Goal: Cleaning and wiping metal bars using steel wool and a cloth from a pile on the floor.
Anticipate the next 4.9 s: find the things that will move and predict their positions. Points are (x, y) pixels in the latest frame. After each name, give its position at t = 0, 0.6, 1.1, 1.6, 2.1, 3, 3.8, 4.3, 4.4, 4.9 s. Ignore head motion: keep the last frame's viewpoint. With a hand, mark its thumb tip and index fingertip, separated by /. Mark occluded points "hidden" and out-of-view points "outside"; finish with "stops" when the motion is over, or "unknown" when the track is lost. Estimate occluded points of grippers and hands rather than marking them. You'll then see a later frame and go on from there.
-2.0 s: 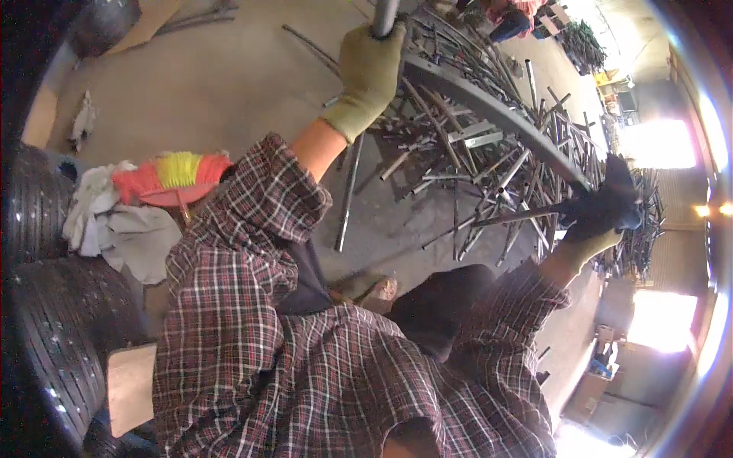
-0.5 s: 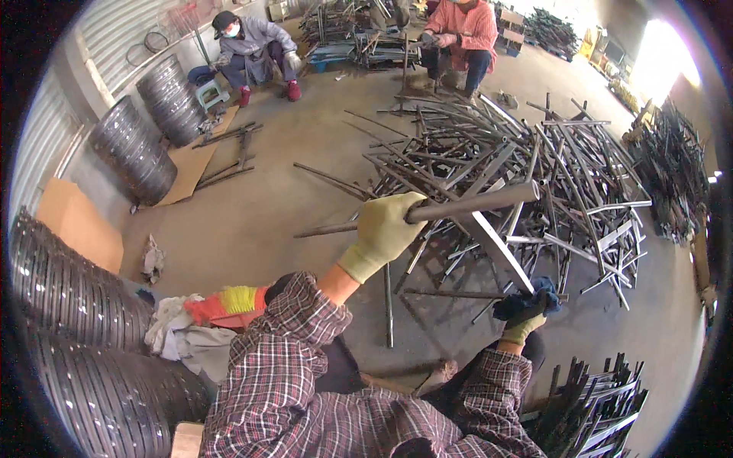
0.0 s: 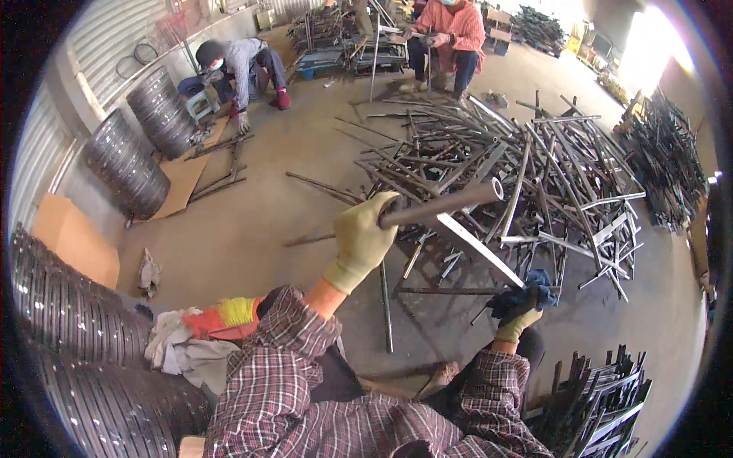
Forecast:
H-shaped metal frame with curved crossbar: (479, 245) (451, 221) (440, 156) (432, 158) (455, 218) (406, 231) (378, 213) (406, 257) (413, 258) (442, 261)
dark blue cloth: (525, 295) (518, 279) (596, 149) (601, 151) (570, 230) (517, 395) hidden hidden hidden hidden
steel wool wad: hidden hidden hidden hidden hidden (471, 408) (496, 387) (512, 372) (541, 350) (383, 215)
left hand: (394, 207)/(395, 192) (365, 195)/(367, 183) (342, 187)/(346, 200) (336, 185)/(340, 197) (351, 206)/(363, 192) (299, 184)/(302, 194) (263, 182)/(275, 188) (308, 201)/(312, 199) (313, 203)/(323, 204) (349, 205)/(357, 199)
right hand: (536, 282)/(534, 282) (534, 267)/(531, 264) (596, 156)/(594, 149) (596, 127)/(604, 109) (572, 221)/(574, 219) (520, 392)/(522, 385) (452, 401)/(462, 392) (521, 374)/(530, 365) (551, 348)/(556, 337) (369, 251)/(370, 231)

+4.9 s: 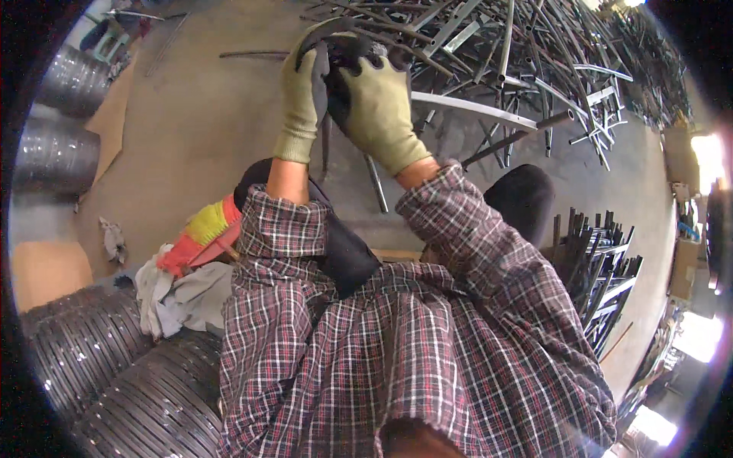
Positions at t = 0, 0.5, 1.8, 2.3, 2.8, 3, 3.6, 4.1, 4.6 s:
H-shaped metal frame with curved crossbar: (441, 102) (460, 108) (452, 106) (446, 99) (448, 93) (429, 93) (447, 87) (443, 90) (450, 94)
steel wool wad: (357, 55) (389, 84) (546, 115) (421, 183) (342, 184) (342, 184) (371, 177) (395, 172) (406, 142)
left hand: (311, 48)/(320, 41) (347, 48)/(358, 43) (328, 50)/(349, 44) (329, 50)/(349, 51) (335, 39)/(354, 32) (336, 44)/(362, 27) (350, 45)/(365, 35) (328, 42)/(335, 30) (352, 49)/(366, 49)
right hand: (344, 100)/(342, 75) (405, 110)/(398, 83) (530, 121)/(539, 103) (505, 116)/(509, 95) (381, 207)/(378, 187) (348, 222)/(351, 201) (339, 210)/(348, 209) (406, 174)/(396, 162) (446, 130)/(426, 122)

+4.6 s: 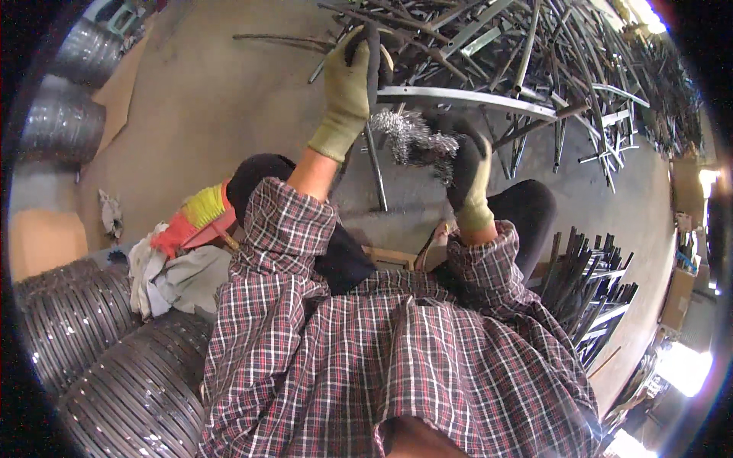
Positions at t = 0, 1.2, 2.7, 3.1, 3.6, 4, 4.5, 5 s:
H-shaped metal frame with curved crossbar: (464, 96) (508, 106) (475, 106) (497, 94) (489, 97) (492, 109) (510, 118) (495, 120)
steel wool wad: (415, 140) (460, 81) (477, 59) (418, 86) (408, 100) (412, 105) (434, 102) (414, 120)
left hand: (368, 41)/(383, 42) (423, 86)/(423, 42) (411, 85)/(419, 43) (392, 47)/(392, 27) (382, 28)/(400, 62) (381, 61)/(389, 70) (388, 64)/(399, 80) (377, 70)/(375, 91)
right hand: (456, 133)/(437, 122) (453, 106)/(473, 72) (481, 73)/(497, 45) (426, 104)/(435, 72) (412, 112)/(416, 80) (422, 106)/(421, 60) (433, 122)/(435, 81) (410, 126)/(411, 94)

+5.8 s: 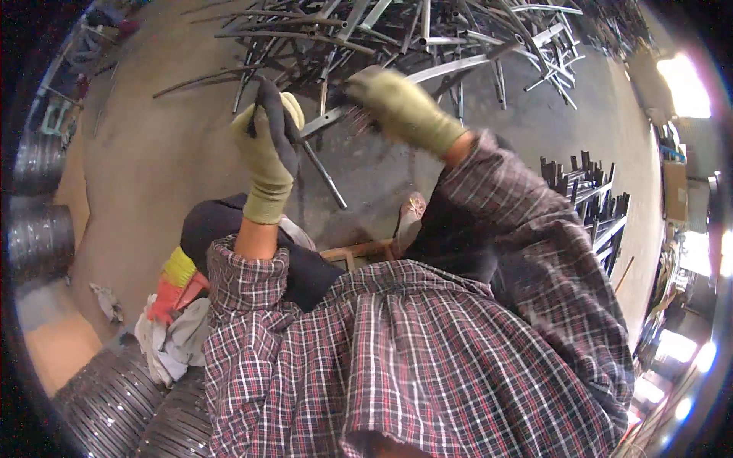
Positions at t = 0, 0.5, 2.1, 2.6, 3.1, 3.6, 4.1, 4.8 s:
H-shaped metal frame with curved crossbar: (410, 79) (380, 93) (353, 73) (325, 71) (339, 53) (333, 53) (345, 46) (369, 47)
steel wool wad: (355, 112) (433, 71) (388, 73) (344, 71) (324, 71) (357, 60) (375, 53) (273, 76)
left hand: (253, 101)/(275, 134) (263, 107)/(287, 140) (222, 73)/(241, 106) (213, 58)/(239, 72) (213, 60)/(222, 54) (212, 46)/(237, 54) (226, 37)/(244, 49) (224, 41)/(242, 66)
right hand: (371, 112)/(347, 92) (438, 73)/(425, 60) (390, 70)/(377, 51) (340, 74)/(332, 63) (325, 71)/(320, 56) (355, 59)/(349, 45) (377, 58)/(373, 41) (304, 85)/(286, 69)

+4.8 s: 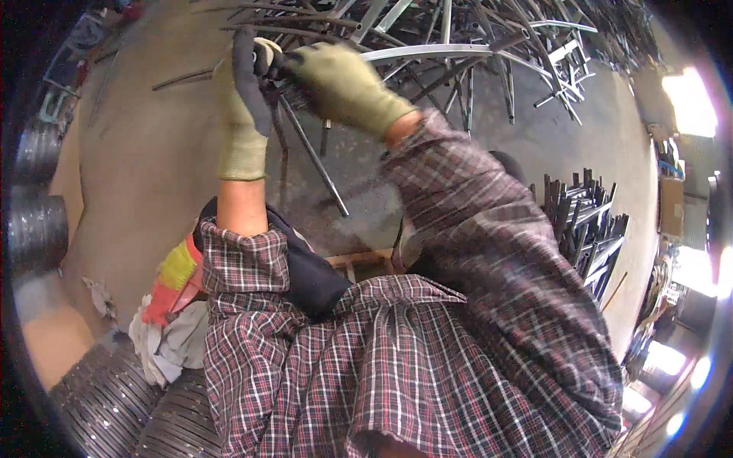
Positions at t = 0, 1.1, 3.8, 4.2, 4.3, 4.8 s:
H-shaped metal frame with curved crossbar: (389, 54) (377, 54) (403, 107) (356, 134) (319, 140) (350, 140)
steel wool wad: (286, 76) (438, 58) (396, 100) (380, 118) (348, 142) (404, 65)
left hand: (241, 34)/(258, 61) (234, 33)/(260, 67) (275, 137)/(280, 209) (308, 174)/(313, 161) (308, 219)/(304, 208) (323, 259)/(319, 255)
right hand: (317, 87)/(300, 70) (439, 56)/(429, 40) (397, 89)/(392, 76) (367, 116)/(364, 103) (337, 136)/(333, 125) (440, 48)/(402, 32)

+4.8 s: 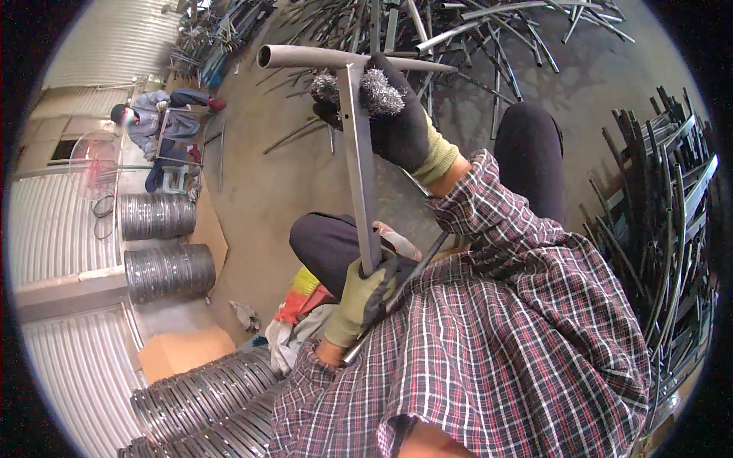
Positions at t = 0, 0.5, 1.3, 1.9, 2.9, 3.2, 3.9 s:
H-shaped metal frame with curved crossbar: (360, 172) (346, 181) (326, 192) (342, 186) (336, 174) (321, 183) (319, 108)
steel wool wad: (364, 92) (360, 90) (341, 188) (329, 125) (342, 143) (292, 171) (521, 83)
left hand: (385, 269)/(387, 266) (384, 265)/(384, 265) (384, 264)/(383, 266) (384, 266)/(386, 259) (281, 173)/(286, 159) (175, 137)/(159, 127) (186, 149)/(189, 151)
right hand: (386, 55)/(343, 69) (355, 89)/(337, 89) (339, 200)/(322, 172) (314, 145)/(311, 122) (342, 172)/(317, 143) (307, 148)/(286, 159) (530, 61)/(514, 71)

